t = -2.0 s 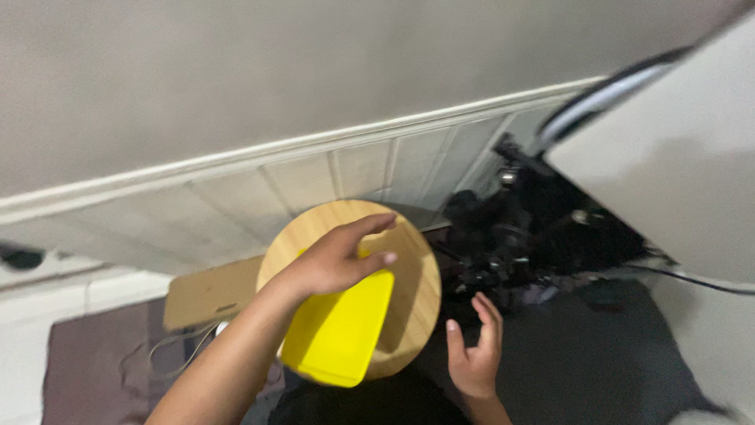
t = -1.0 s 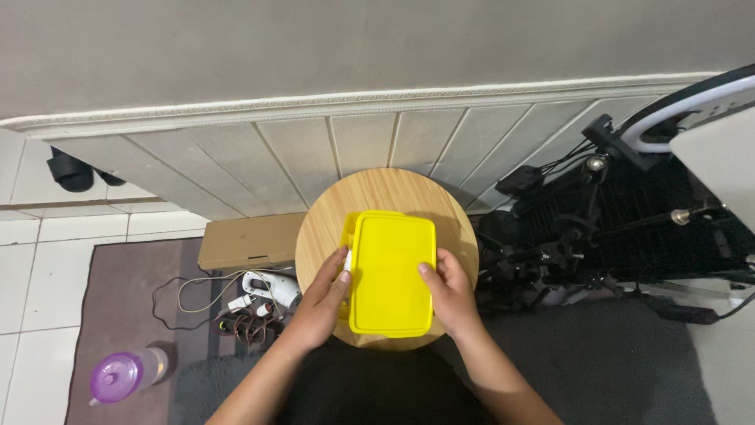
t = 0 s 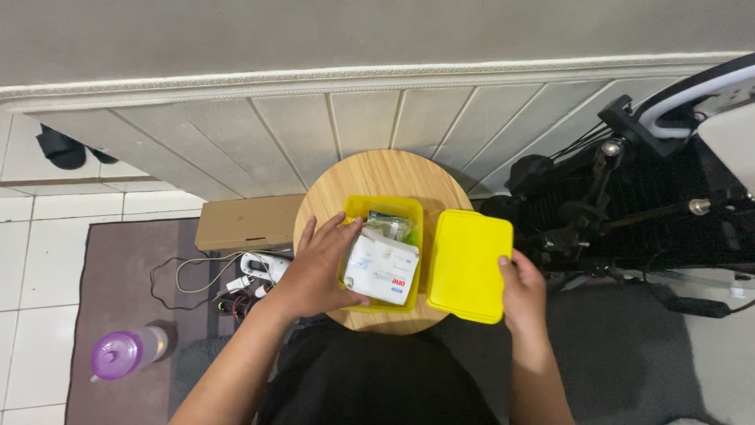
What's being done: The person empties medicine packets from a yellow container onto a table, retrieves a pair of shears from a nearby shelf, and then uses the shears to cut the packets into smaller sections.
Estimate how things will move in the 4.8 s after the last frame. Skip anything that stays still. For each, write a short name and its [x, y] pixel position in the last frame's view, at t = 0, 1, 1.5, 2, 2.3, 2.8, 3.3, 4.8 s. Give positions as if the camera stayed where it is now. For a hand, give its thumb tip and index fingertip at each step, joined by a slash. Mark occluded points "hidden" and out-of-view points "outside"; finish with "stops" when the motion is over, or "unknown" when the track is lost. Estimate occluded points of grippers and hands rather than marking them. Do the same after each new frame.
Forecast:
yellow container lid: [470, 266] [436, 259] [454, 226] stops
small white cardboard box: [381, 268] [381, 247] [409, 244] [411, 245] [412, 251] [417, 249] [480, 252] hidden
left hand: [364, 307]/[358, 220] [377, 291]/[343, 205] [409, 291]/[351, 217] [410, 290]/[356, 241] [410, 294]/[362, 257] [414, 290]/[369, 245] [364, 280]/[349, 237] [362, 247]/[350, 209]
right hand: [502, 258]/[498, 248] [455, 252]/[469, 239] [421, 260]/[425, 220] [502, 277]/[495, 295] [558, 298]/[503, 301] [566, 281]/[486, 227] [486, 256]/[503, 233] [415, 263]/[424, 222]

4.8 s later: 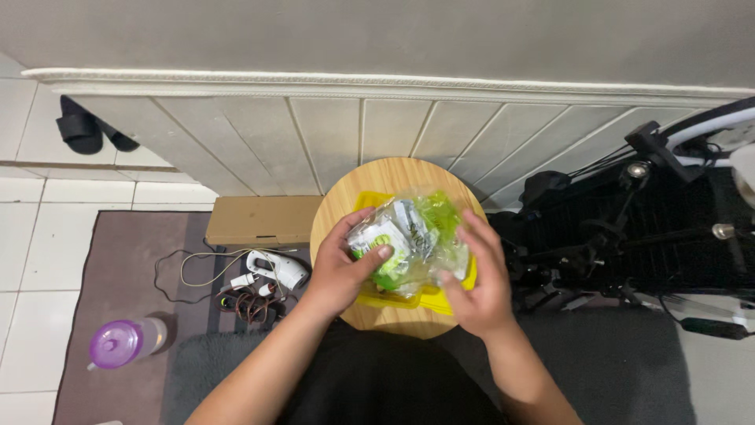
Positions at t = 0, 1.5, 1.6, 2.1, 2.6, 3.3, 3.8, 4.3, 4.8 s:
yellow container lid: [448, 289] [463, 263] [467, 262] [509, 257] stops
small white cardboard box: hidden [449, 256] [444, 261] [447, 268] [454, 271] [439, 273] [447, 278] stops
green and clear plastic bag: [407, 242] [438, 192] stops
left hand: [389, 250]/[377, 212] [377, 261]/[368, 236] [408, 311]/[417, 295] [432, 311]/[415, 238] [450, 286]/[442, 240] [410, 270]/[405, 257] [425, 277]/[430, 260] [440, 289]/[425, 234] [437, 291]/[422, 236]
right hand: [444, 269]/[458, 228] [437, 282]/[473, 233] [439, 291]/[459, 244] [486, 270]/[473, 249] [487, 266]/[480, 268] [450, 284]/[472, 258] [456, 285]/[472, 260] [480, 271]/[477, 262] [455, 289]/[466, 265]

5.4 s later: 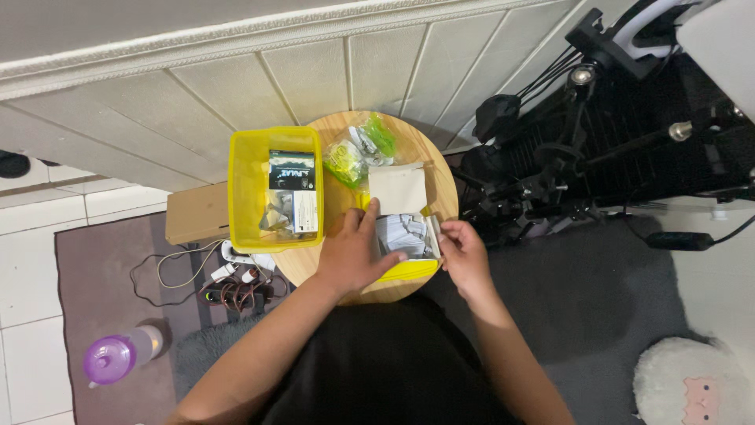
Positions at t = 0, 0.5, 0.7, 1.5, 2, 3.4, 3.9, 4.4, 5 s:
crumpled white wrappers: hidden hidden hidden hidden hidden [435, 232] [403, 236] [396, 233] [393, 130]
left hand: [402, 261]/[369, 200] [400, 270]/[372, 204] [398, 270]/[370, 204] [394, 264]/[369, 206] [389, 259]/[369, 203] [393, 251]/[382, 212] [399, 237]/[402, 240] [387, 238]/[398, 236] [334, 248]/[341, 227]
right hand: [441, 236]/[440, 228] [428, 227]/[433, 217] [424, 235]/[428, 223] [399, 255]/[411, 252] [420, 256]/[413, 233] [448, 240]/[439, 223] [411, 246]/[409, 218] [402, 243]/[397, 223] [393, 137]/[385, 123]

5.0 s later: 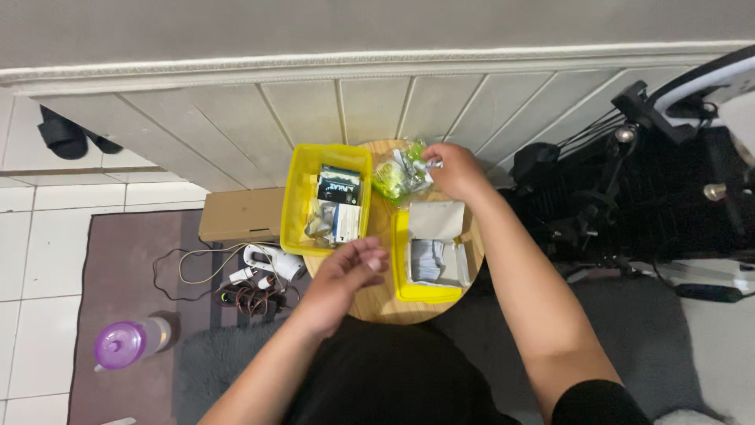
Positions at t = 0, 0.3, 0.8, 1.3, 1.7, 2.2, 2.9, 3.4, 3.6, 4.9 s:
green and clear plastic bag: [403, 172] [434, 156] [420, 190] [429, 219] [419, 211] [429, 216] [453, 190] [413, 171] [408, 180] [404, 175]
crumpled white wrappers: [432, 163] [459, 151] [408, 241] [464, 221] [447, 234] [447, 215] hidden hidden hidden hidden
silver medicine strip with green stripe: [321, 222] [321, 222] [321, 222] [321, 222] [321, 222] [321, 222] [321, 222] [321, 222] [321, 222] [401, 251]
left hand: [375, 261]/[380, 244] [373, 241]/[378, 224] [418, 208]/[426, 209] [419, 223]/[422, 227] [427, 233]/[429, 232] [428, 242]/[430, 246] [402, 233]/[395, 232] [308, 261]/[295, 237] [310, 263]/[307, 257] [400, 252]/[404, 238]
right hand: [431, 169]/[426, 156] [454, 156]/[454, 139] [425, 251]/[409, 239] [476, 230]/[480, 216] [468, 243]/[461, 236] [463, 214]/[464, 203] [492, 166]/[493, 156] [419, 181]/[422, 161] [421, 188]/[426, 166] [438, 251]/[436, 249]

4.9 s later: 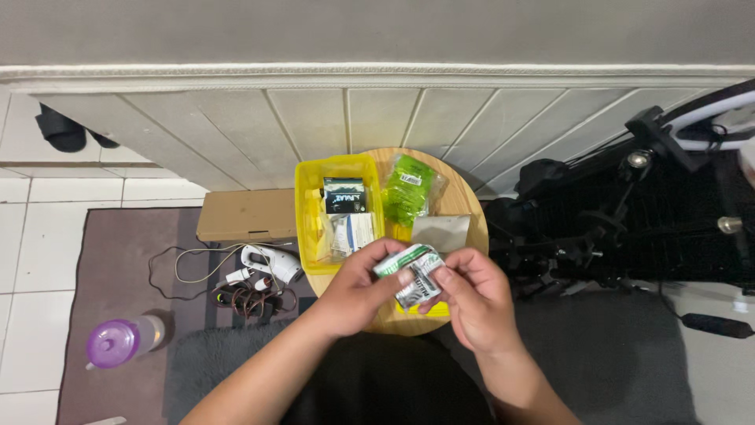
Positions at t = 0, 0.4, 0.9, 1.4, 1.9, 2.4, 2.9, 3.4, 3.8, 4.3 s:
silver medicine strip with green stripe: [410, 275] [424, 262] [417, 265] [424, 266] [427, 286] [420, 296] [428, 295] [383, 301] [371, 298] [371, 298]
left hand: [409, 276]/[413, 261] [413, 265]/[403, 263] [390, 232]/[399, 248] [410, 261]/[398, 242] [424, 280]/[423, 279] [426, 273]/[429, 276] [437, 288]/[433, 281] [313, 273]/[307, 274] [320, 268]/[314, 282] [336, 274]/[330, 287]
right hand: [447, 275]/[445, 273] [469, 261]/[466, 259] [449, 273]/[441, 267] [453, 271]/[445, 267] [434, 291]/[437, 285] [430, 284]/[436, 281] [445, 282]/[444, 280] [400, 304]/[393, 293] [380, 260]/[383, 241] [342, 215]/[340, 204]

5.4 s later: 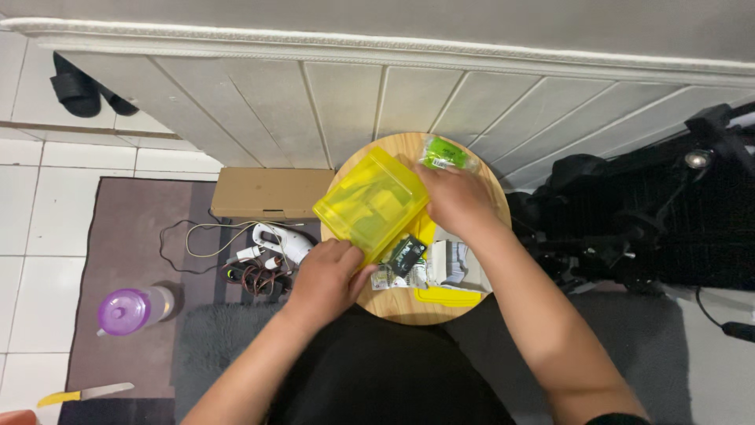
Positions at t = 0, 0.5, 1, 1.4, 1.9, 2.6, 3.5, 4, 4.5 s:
yellow plastic container: [372, 207] [383, 213] [384, 213] [384, 209] [391, 207] [415, 187] [538, 151] [535, 167] [555, 176]
left hand: [374, 271]/[354, 267] [374, 273]/[318, 225] [368, 268]/[318, 224] [365, 261]/[335, 211] [343, 203]/[353, 194] [351, 182]/[375, 179] [325, 186]/[355, 178] [347, 216]/[354, 191] [353, 209]/[332, 173]
right hand: [435, 203]/[417, 165] [442, 201]/[431, 174] [452, 203]/[440, 177] [449, 199]/[446, 178] [447, 205]/[459, 187] [467, 197]/[489, 183] [577, 214]/[573, 203] [594, 235]/[585, 218] [626, 227]/[616, 208]

